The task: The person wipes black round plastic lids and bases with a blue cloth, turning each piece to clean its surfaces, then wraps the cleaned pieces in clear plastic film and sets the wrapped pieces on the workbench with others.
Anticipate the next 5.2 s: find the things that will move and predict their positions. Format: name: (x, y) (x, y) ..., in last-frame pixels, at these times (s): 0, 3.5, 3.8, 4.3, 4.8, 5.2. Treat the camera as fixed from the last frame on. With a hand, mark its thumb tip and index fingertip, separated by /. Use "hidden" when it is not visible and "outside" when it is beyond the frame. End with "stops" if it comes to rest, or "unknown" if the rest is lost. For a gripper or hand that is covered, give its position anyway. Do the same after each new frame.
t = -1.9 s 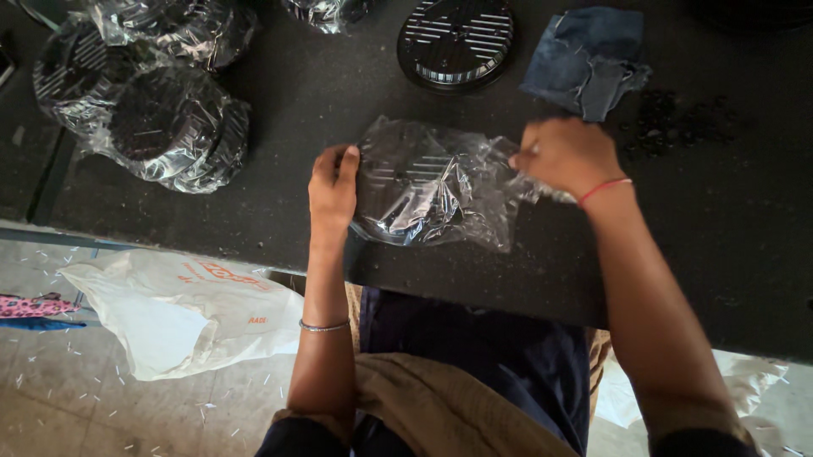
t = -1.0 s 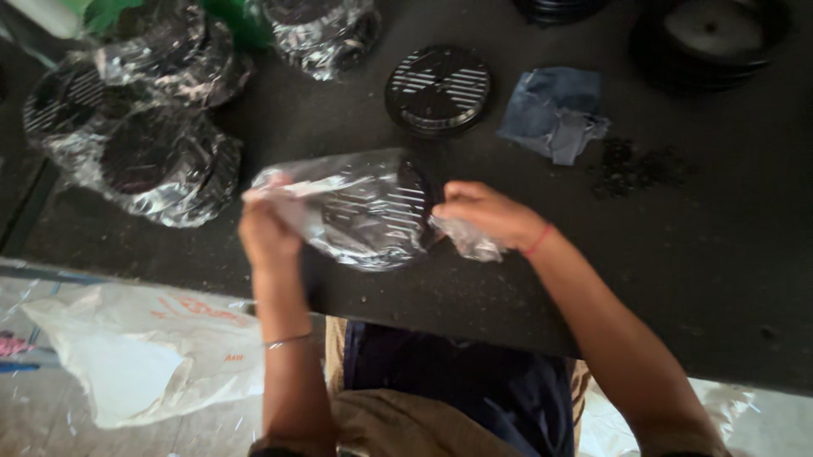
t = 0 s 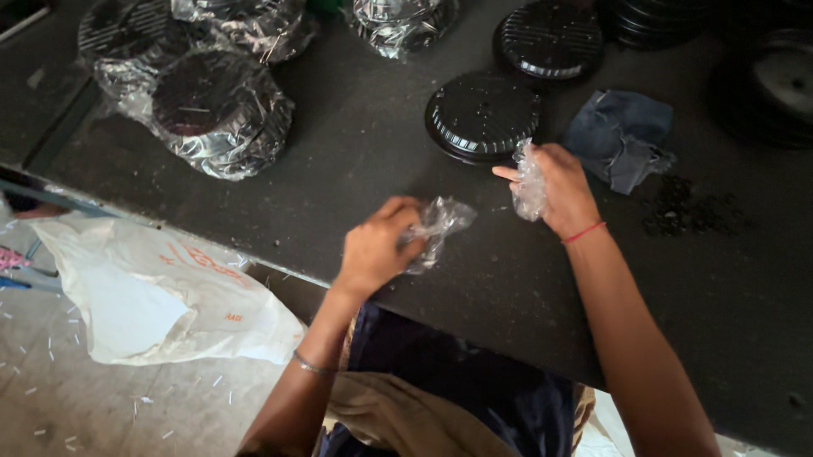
black round ribbed lid: (213, 102) (394, 184) (421, 190) (456, 205) (462, 210) (464, 218)
clear plastic wrapper: (216, 109) (395, 181) (418, 187) (454, 205) (458, 206) (463, 211)
left hand: (423, 239)/(417, 221) (332, 177)/(351, 167) (366, 208)/(391, 196) (443, 270)/(490, 305) (485, 202)/(483, 163) (474, 202)/(475, 194)

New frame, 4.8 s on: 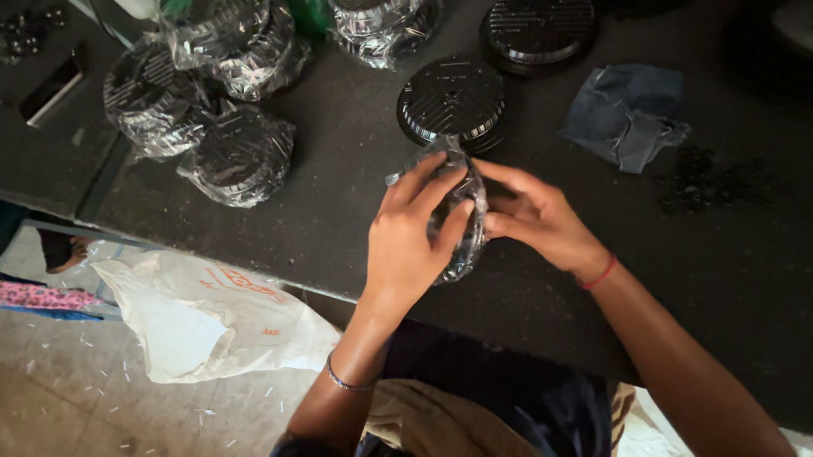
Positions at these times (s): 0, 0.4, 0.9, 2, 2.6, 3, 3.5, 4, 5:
black round ribbed lid: (450, 213) (453, 221) (435, 225) (453, 231) (452, 235) (452, 235) (452, 235) (445, 227) (531, 153)
clear plastic wrapper: (447, 209) (453, 214) (439, 212) (502, 213) (469, 229) (475, 224) (478, 222) (482, 220) (422, 240)
left hand: (470, 204)/(462, 167) (460, 204)/(459, 198) (380, 186)/(387, 184) (456, 206)/(460, 201) (462, 149)/(454, 117) (497, 156)/(521, 115) (445, 135)/(438, 95) (405, 178)/(408, 179) (405, 246)/(393, 221)
right hand: (487, 222)/(474, 165) (481, 219)/(480, 203) (487, 214)/(491, 209) (546, 181)/(554, 142) (510, 228)/(511, 213) (533, 244)/(519, 166) (524, 216)/(516, 206) (537, 207)/(531, 201) (563, 143)/(559, 146)

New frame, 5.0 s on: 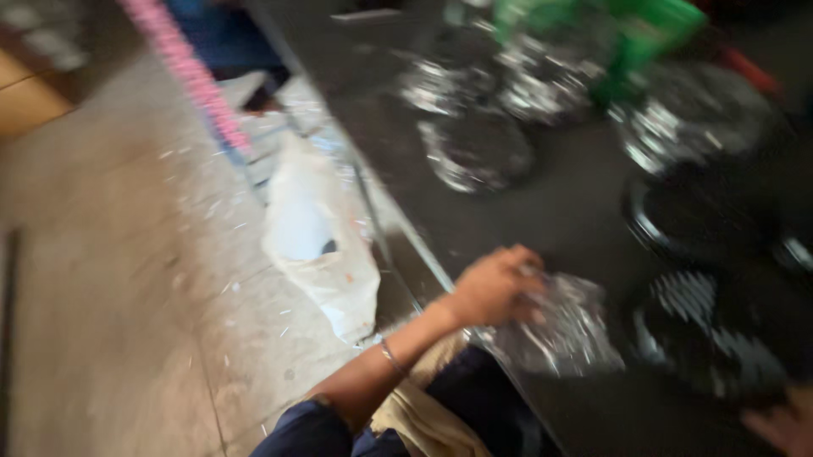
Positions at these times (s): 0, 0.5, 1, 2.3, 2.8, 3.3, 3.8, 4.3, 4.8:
black round ribbed lid: (705, 336) (749, 333) (798, 359) stops
black round ribbed lid: (476, 150) (476, 150) (476, 150) (476, 150) (476, 150) (536, 216) (540, 241) (590, 319) (620, 336)
clear plastic wrapper: (559, 326) (511, 306) (557, 318) hidden hidden hidden hidden hidden hidden
clear plastic wrapper: (474, 152) (474, 152) (474, 152) (474, 152) (474, 152) (532, 216) (539, 243) (593, 318) (625, 334)
left hand: (539, 319)/(546, 291) (502, 272)/(522, 263) (567, 299)/(569, 299) unknown
right hand: (739, 352)/(731, 350) (800, 403)/(798, 403) (641, 406)/(664, 360) outside unknown

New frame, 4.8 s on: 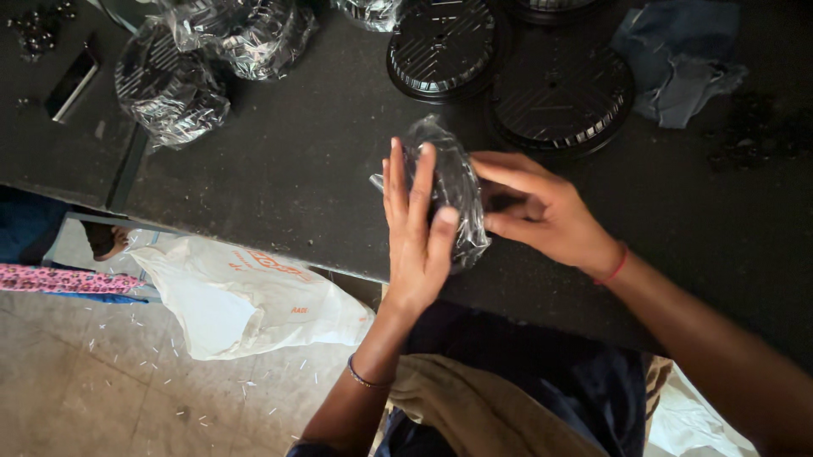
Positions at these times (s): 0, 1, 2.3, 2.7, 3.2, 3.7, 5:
black round ribbed lid: (445, 197) (442, 206) (438, 207) (442, 200) (421, 192) (432, 210) (430, 225)
clear plastic wrapper: (445, 193) (437, 199) (444, 203) (446, 196) (425, 188) (431, 201) (441, 207)
left hand: (452, 207)/(424, 147) (459, 215)/(459, 187) (459, 225)/(446, 181) (459, 280)/(458, 226) (362, 211)/(366, 208) (457, 234)/(438, 206) (390, 194)/(391, 200)
right hand: (489, 225)/(472, 165) (488, 222)/(481, 182) (502, 206)/(505, 202) (510, 192)/(511, 190) (523, 178)/(514, 168) (490, 210)/(485, 187) (502, 195)/(500, 174)

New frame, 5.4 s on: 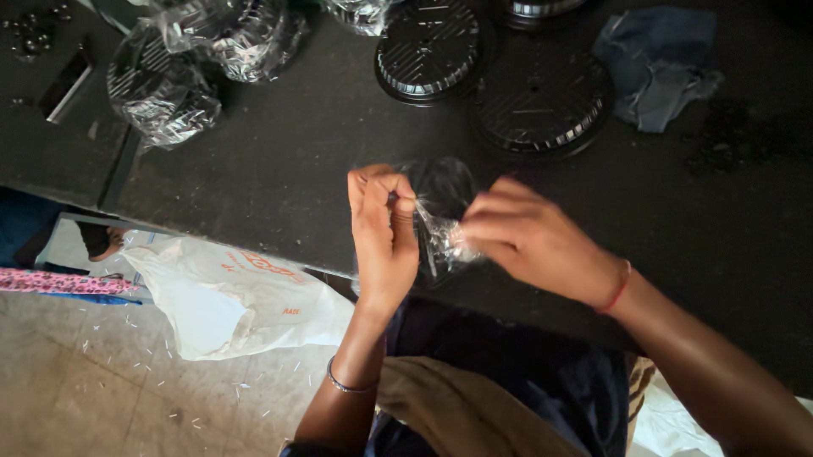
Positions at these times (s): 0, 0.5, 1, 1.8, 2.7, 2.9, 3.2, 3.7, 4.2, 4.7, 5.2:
black round ribbed lid: (434, 218) (438, 216) (418, 229) (427, 196) (342, 143) (318, 142) stops
clear plastic wrapper: (438, 226) (433, 209) (453, 224) (339, 230) (330, 243) (329, 237) (391, 253) outside hidden hidden hidden
left hand: (407, 197)/(409, 191) (423, 205)/(426, 200) (361, 180)/(342, 165) (223, 210)/(229, 206) (296, 250)/(301, 232) (294, 256)/(304, 240) (376, 228)/(377, 234) (484, 235)/(478, 180) (494, 250)/(499, 228) (505, 249)/(515, 234) (531, 349)/(536, 339)
right hand: (467, 243)/(456, 238) (477, 259)/(465, 169) (505, 212)/(506, 208) (499, 193)/(500, 195) (402, 154)/(416, 158) (387, 151)/(391, 153) (399, 310)/(376, 240) outside (714, 351)/(734, 350) (729, 383)/(743, 382) outside

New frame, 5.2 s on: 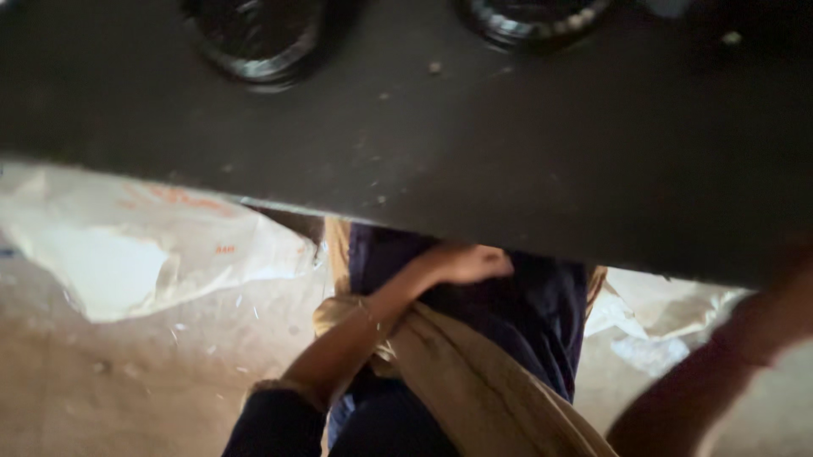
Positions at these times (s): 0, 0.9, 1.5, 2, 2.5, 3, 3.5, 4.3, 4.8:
left hand: (513, 269)/(515, 258) (411, 135)/(396, 114) (379, 140)/(362, 125) (479, 146)/(465, 121) (457, 146)/(441, 118) (497, 171)/(486, 140) (492, 259)/(494, 226) outside outside
right hand: outside (638, 124)/(636, 122) (623, 99)/(614, 102) (618, 113)/(613, 108) (594, 146)/(586, 137) (591, 144)/(581, 135) (637, 76)/(633, 61) outside outside

